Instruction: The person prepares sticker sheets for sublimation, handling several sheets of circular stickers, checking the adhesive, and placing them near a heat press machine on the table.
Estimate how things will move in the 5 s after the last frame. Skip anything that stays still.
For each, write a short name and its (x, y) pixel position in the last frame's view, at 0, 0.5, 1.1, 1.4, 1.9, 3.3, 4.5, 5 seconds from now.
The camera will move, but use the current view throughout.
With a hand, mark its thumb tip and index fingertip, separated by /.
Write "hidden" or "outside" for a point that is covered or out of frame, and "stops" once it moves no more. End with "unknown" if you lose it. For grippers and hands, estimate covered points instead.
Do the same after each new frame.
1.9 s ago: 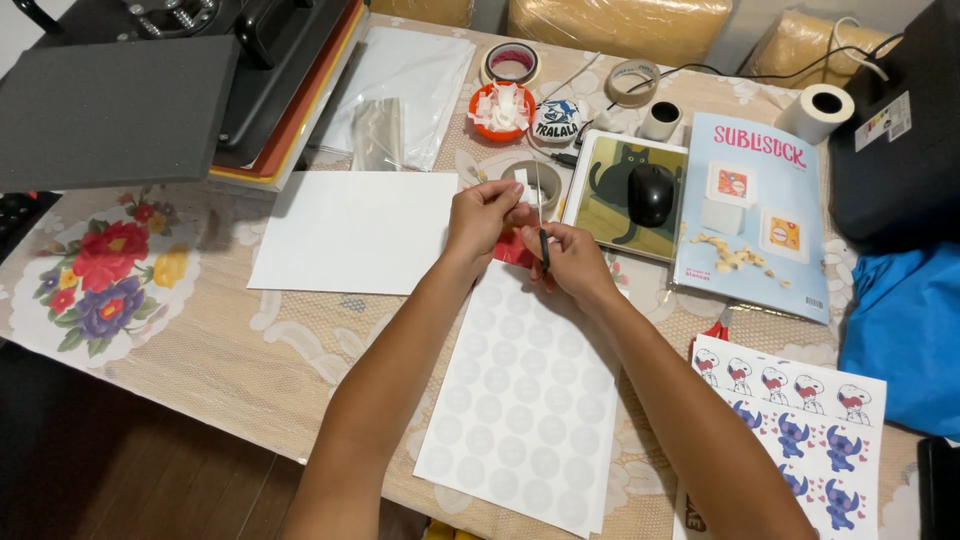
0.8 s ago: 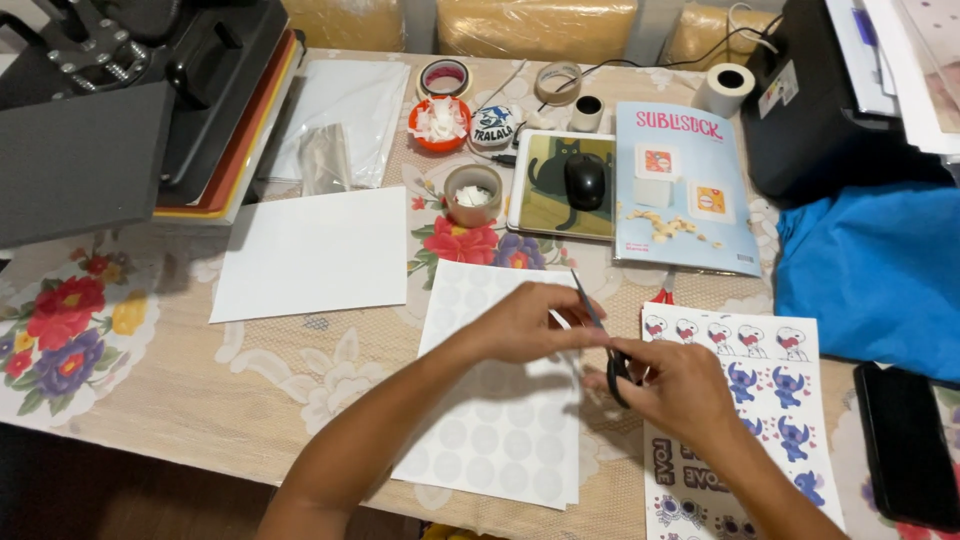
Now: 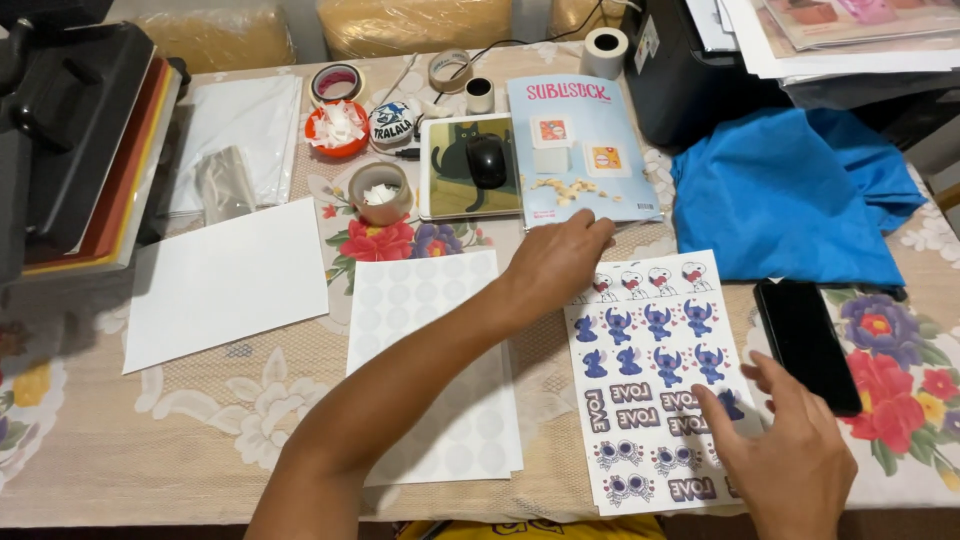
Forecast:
black-handled scissors: (599, 286) (625, 243) (606, 248) (596, 249) stops
printed cartoon sticker sheets: (655, 378) (655, 378) (652, 382) (741, 340) stops
white circle sticker sheets: (432, 364) (432, 364) (432, 364) (432, 364) (426, 375) (423, 299) (488, 327) (485, 327)
left hand: (605, 245)/(597, 247) (619, 248)/(612, 249) (601, 235)/(601, 234) (441, 236)/(438, 223) (417, 296)/(380, 271) (331, 243)/(336, 236) (405, 261)/(400, 232) (406, 257)/(392, 231)
right hand: (702, 396)/(756, 357) (700, 383)/(753, 340) (699, 323)/(717, 287) (807, 284)/(815, 268) (538, 359)/(536, 298) (514, 253)/(518, 213) (537, 345)/(555, 287) (528, 441)/(563, 349)

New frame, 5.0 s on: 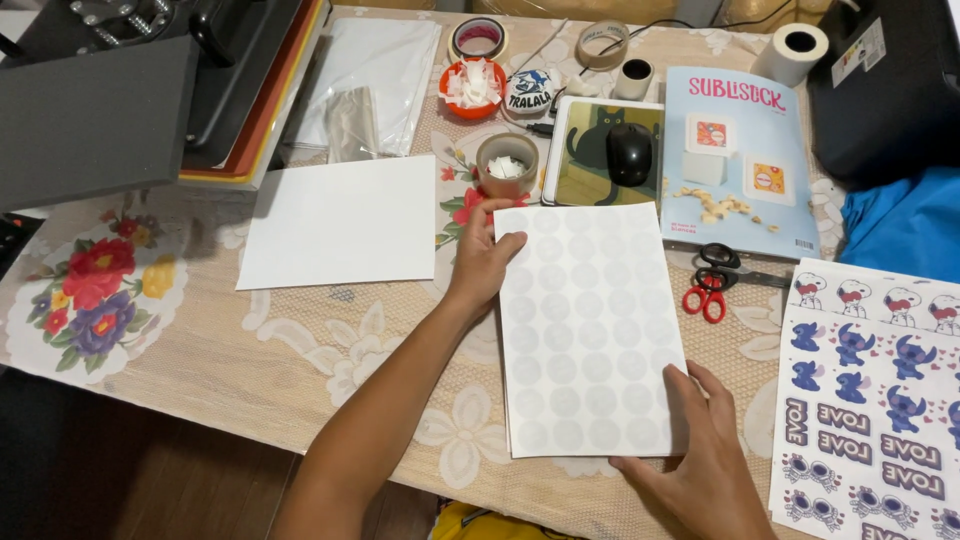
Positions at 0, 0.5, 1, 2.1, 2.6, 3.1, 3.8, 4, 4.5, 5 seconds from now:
white circle sticker sheets: (591, 328) (586, 333) (585, 331) (570, 342) (564, 314) (557, 316) stops
left hand: (524, 236)/(513, 205) (524, 223)/(506, 205) (528, 225)/(502, 207) (529, 253)/(531, 230) (520, 245)/(516, 218) (512, 232)/(506, 206) (483, 214)/(479, 190) (483, 215)/(478, 191) stops
right hand: (615, 458)/(670, 372) (608, 467)/(683, 373) (603, 457)/(672, 378) (641, 414)/(657, 373) (603, 276)/(620, 229) (597, 276)/(609, 238) (595, 282)/(612, 236) (596, 281)/(611, 235) (596, 282)/(614, 235) (598, 278)/(633, 217)

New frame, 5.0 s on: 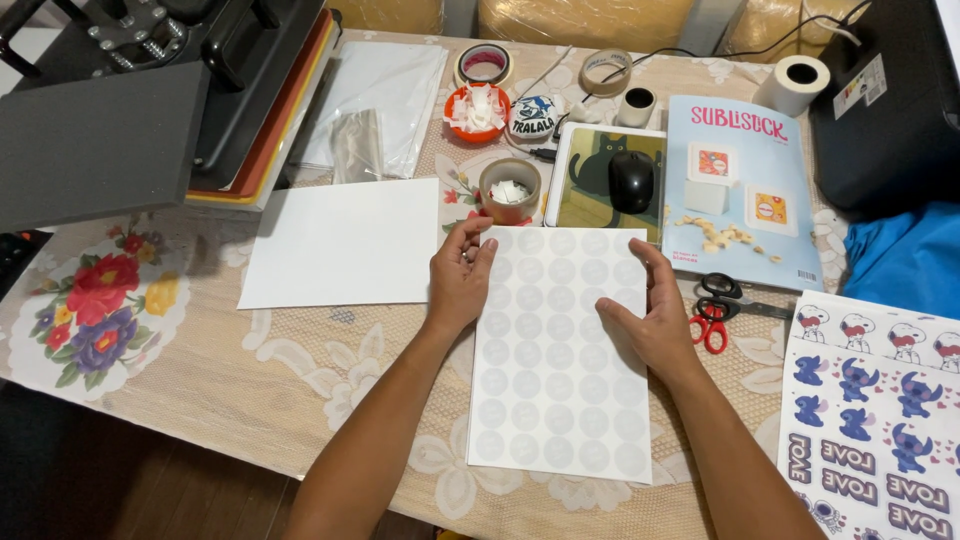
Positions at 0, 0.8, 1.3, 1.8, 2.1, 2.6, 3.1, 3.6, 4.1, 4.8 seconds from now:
left hand: (488, 240)/(488, 220) (486, 241)/(483, 220) (485, 244)/(478, 221) (486, 241)/(483, 228) (484, 238)/(482, 228) (487, 242)/(484, 232) (498, 189)/(502, 181) (510, 186)/(512, 188) (502, 181)/(504, 175) (495, 187)/(502, 183)
right hand: (602, 304)/(637, 244) (606, 294)/(633, 240) (593, 276)/(605, 238) (595, 282)/(603, 243) stops

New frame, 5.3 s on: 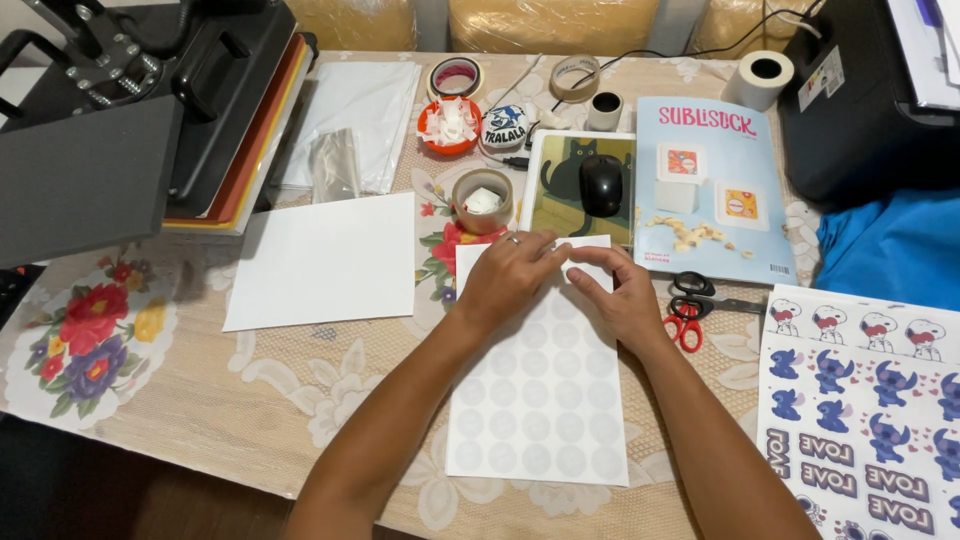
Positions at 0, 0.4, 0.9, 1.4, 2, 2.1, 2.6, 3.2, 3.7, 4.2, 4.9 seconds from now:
white tape backing scrap: hidden hidden hidden hidden hidden (560, 253) (485, 204) (457, 148) hidden hidden hidden
left hand: (552, 257)/(567, 249) (562, 258)/(576, 253) (562, 277)/(567, 273) (568, 273)/(573, 271) (567, 266)/(573, 264) (565, 267)/(571, 269) (473, 210)/(476, 211) (448, 160)/(457, 157) (443, 173)/(453, 174) (569, 237)/(576, 241) (580, 253)/(582, 244)
right hand: (569, 271)/(571, 250) (570, 274)/(567, 268) (576, 268)/(574, 271) (577, 269)/(582, 257) (579, 270)/(574, 260) (582, 265)/(576, 256) (602, 255)/(596, 248) (611, 251)/(597, 248) (610, 252)/(596, 247) (603, 252)/(593, 245) (591, 262)/(592, 245)

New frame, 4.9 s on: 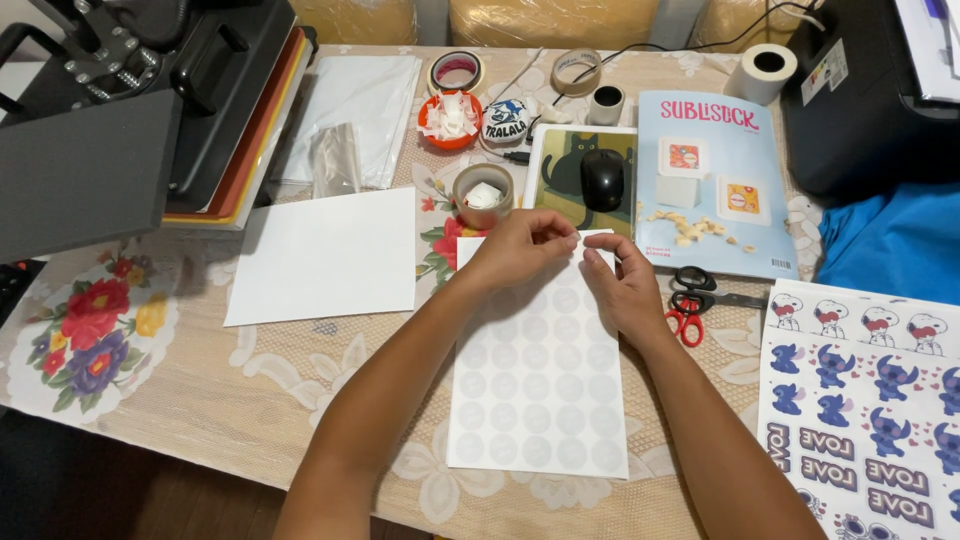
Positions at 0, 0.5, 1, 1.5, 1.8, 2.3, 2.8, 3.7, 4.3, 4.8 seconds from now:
white circle sticker sheets: (537, 351) (537, 351) (536, 353) (550, 337) (557, 334) (571, 311) (577, 304) (572, 373) stops
small strip of clear tape: (581, 245) (587, 224) (531, 212) (473, 200) (435, 192) (384, 198) (417, 215) (469, 228) (473, 225) (477, 225)
left hand: (577, 246)/(580, 238) (582, 222)/(585, 216) (573, 222)/(578, 199) (469, 215)/(423, 165) (483, 260)/(430, 202) (482, 279)/(373, 207) (502, 294)/(407, 230) (504, 285)/(464, 229) (502, 280)/(470, 224) (504, 269)/(480, 225)
right hand: (589, 256)/(590, 239) (593, 260)/(611, 216) (593, 260)/(610, 222) (625, 249)/(651, 210) (647, 245)/(675, 205) (642, 292)/(707, 235) (612, 333)/(694, 276) (591, 527)/(666, 400) (592, 516)/(633, 437) (594, 513)/(633, 438)

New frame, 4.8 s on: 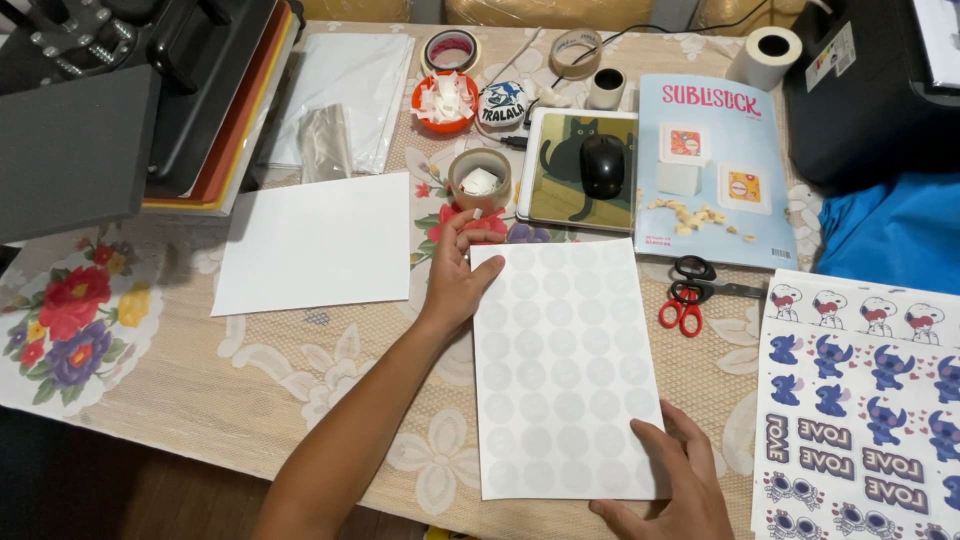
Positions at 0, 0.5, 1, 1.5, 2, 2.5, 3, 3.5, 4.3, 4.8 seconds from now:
white circle sticker sheets: (566, 366) (567, 362) (571, 362) (585, 378) (581, 366) (589, 373) (589, 377) (596, 367) (601, 368) (614, 360)
small strip of clear tape: (475, 213) (481, 214) (474, 209) (472, 199) (458, 199) (458, 198) (457, 203) (476, 181) (489, 185) (492, 194)
left hand: (502, 259)/(478, 213) (507, 256)/(481, 213) (504, 245)/(474, 208) (510, 249)/(470, 200) (521, 264)/(453, 194) (521, 273)/(452, 194) (517, 276)/(456, 203) (527, 258)/(472, 188) (530, 263)/(477, 200) (530, 273)/(481, 207)
right hand: (593, 505)/(632, 430) (593, 500)/(620, 440) (605, 473)/(628, 441) (623, 363)/(632, 333) (620, 320)/(648, 285) (668, 291)/(696, 262) (665, 296)/(704, 259) (675, 277)/(711, 236) (680, 280)/(714, 230) (667, 327)/(716, 256)

